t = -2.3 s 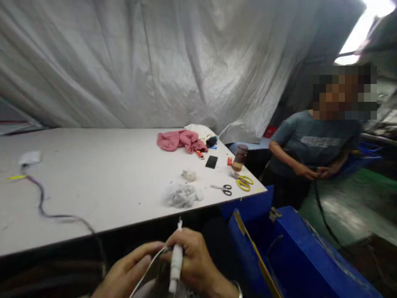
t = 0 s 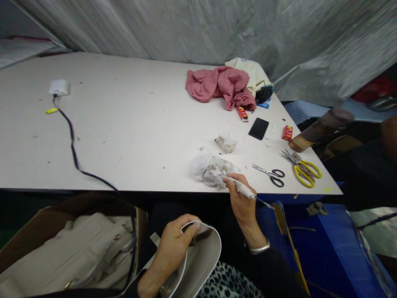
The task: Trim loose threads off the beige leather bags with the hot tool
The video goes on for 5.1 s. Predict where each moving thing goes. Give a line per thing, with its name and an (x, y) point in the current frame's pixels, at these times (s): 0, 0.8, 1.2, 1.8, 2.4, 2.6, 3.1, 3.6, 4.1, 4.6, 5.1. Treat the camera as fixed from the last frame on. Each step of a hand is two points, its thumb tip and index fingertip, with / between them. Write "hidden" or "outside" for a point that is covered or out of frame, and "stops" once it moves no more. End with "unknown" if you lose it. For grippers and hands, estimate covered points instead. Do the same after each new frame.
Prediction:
white-wrapped hot tool: (244, 190) (243, 217) (242, 228) (252, 196) (236, 179) (234, 175) (232, 209) (228, 212) (230, 238) (258, 223) (251, 253)
beige leather bag: (195, 265) outside outside (188, 290) (181, 284) (175, 294) outside outside (187, 291) outside outside
left hand: (199, 225)/(201, 229) (208, 236)/(209, 236) (211, 240)/(212, 242) (197, 229)/(195, 232) (193, 224)/(191, 224) (192, 226)/(189, 226) (198, 230)/(196, 229) (199, 233)/(197, 232) (199, 233)/(195, 235) (182, 223)/(181, 223) (186, 234)/(184, 232)
right hand: (227, 179)/(226, 179) (224, 214)/(219, 221) (221, 226)/(218, 232) (236, 189)/(233, 188) (224, 176)/(223, 176) (221, 174)/(221, 175) (212, 215)/(210, 221) (208, 219)/(207, 225) (206, 233)/(203, 239) (241, 205)/(236, 200) (221, 243)/(232, 229)

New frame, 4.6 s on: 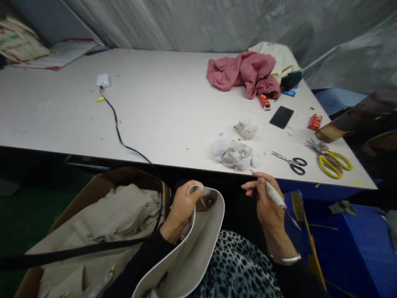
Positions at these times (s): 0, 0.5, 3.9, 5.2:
white-wrapped hot tool: (274, 195) (266, 210) (262, 234) (245, 240)
beige leather bag: (189, 252) (189, 275) hidden hidden
right hand: (258, 179)/(253, 176) (239, 201)/(249, 193) (240, 222)/(234, 214) (225, 233)/(226, 226)

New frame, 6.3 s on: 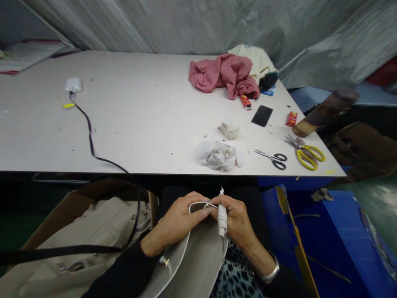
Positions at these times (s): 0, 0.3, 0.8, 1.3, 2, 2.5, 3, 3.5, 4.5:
white-wrapped hot tool: (222, 219) (227, 211) (267, 178) (246, 163) (252, 171) (241, 168) (232, 163) (241, 181) (255, 176)
beige leather bag: (192, 261) (199, 245) (208, 228) (208, 219) (209, 220) (205, 223) (189, 244) (189, 248) (192, 243)
left hand: (210, 213)/(213, 205) (207, 200)/(208, 204) (211, 200)/(212, 206) (205, 194)/(204, 203) (211, 197)/(211, 200) (210, 196)/(211, 200) (210, 198)/(209, 199) (214, 202)/(214, 201) (211, 199)/(209, 202)
right hand: (208, 207)/(208, 208) (212, 201)/(212, 204) (256, 164)/(251, 158) (239, 158)/(243, 153) (235, 161)/(232, 160) (228, 160)/(226, 157) (221, 158)/(224, 158) (224, 182)/(222, 187) (239, 171)/(234, 175)

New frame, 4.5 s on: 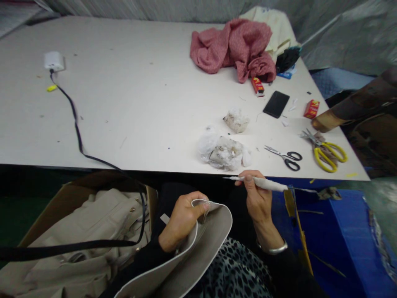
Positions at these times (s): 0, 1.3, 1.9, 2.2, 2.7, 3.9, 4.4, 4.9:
white-wrapped hot tool: (265, 184) (247, 187) (239, 194) (237, 192) (250, 256) (234, 235) (211, 223) (219, 219)
beige leather bag: (189, 257) (176, 270) (174, 278) (176, 276) (172, 285) (156, 235) (161, 228) (162, 226)
left hand: (211, 205)/(209, 207) (207, 208)/(203, 209) (208, 213)/(204, 212) (209, 213)/(204, 212) (207, 219)/(202, 216) (110, 240)/(109, 237) (118, 243)/(117, 242) (123, 244)/(122, 244)
right hand: (246, 176)/(240, 180) (229, 184)/(225, 189) (218, 196)/(216, 202) (216, 194)/(215, 200) (221, 239)/(215, 235) (214, 229)/(219, 219) (201, 218)/(206, 218) (201, 213)/(215, 207)

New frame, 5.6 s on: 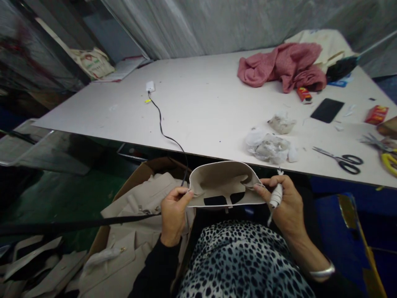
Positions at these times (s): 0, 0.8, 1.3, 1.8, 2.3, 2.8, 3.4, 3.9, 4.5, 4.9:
white-wrapped hot tool: (277, 195) (267, 203) (289, 190) (309, 161) (306, 145) (300, 150) (295, 176) (290, 174) (315, 159) (296, 152)
beige leather bag: (223, 185) (208, 233) (222, 218) (231, 206) (233, 205) (232, 211) (232, 214) (233, 214) (217, 200) (221, 201)
left hand: (192, 191)/(188, 194) (236, 203)/(248, 185) (248, 179)/(246, 178) (251, 173)/(246, 175) (250, 175)/(246, 176) (251, 177)/(249, 178) (255, 181)/(252, 182) (257, 181)/(252, 183) (234, 155)/(226, 158) (232, 156)/(225, 158)
right hand: (257, 185)/(271, 187) (246, 195)/(258, 194) (275, 174)/(272, 166) (290, 150)/(289, 151) (288, 142)/(284, 147) (284, 145)/(282, 146) (273, 170)/(268, 173) (269, 169)/(264, 176) (298, 150)/(292, 151) (283, 147)/(281, 147)

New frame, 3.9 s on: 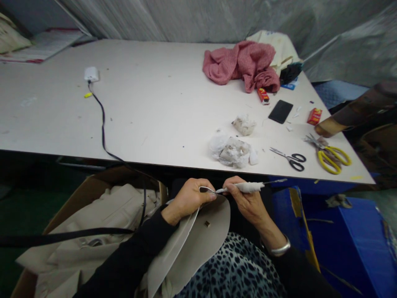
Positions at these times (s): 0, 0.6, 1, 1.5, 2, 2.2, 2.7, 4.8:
white-wrapped hot tool: (247, 188) (269, 169) (254, 161) (255, 170) (240, 176) (240, 177) (234, 174) hidden
beige leather bag: (191, 243) (170, 233) (176, 230) (180, 237) (181, 240) (181, 241) (183, 243) hidden
left hand: (218, 197)/(214, 198) (190, 173)/(184, 173) (190, 172)/(184, 173) (197, 179)/(193, 180) (201, 186)/(197, 186) stops
right hand: (228, 184)/(225, 191) (254, 160)/(251, 160) (242, 156)/(241, 155) (237, 160)/(237, 159) (221, 175)/(216, 179) (220, 176)/(216, 179) (215, 174)/(212, 178) unknown

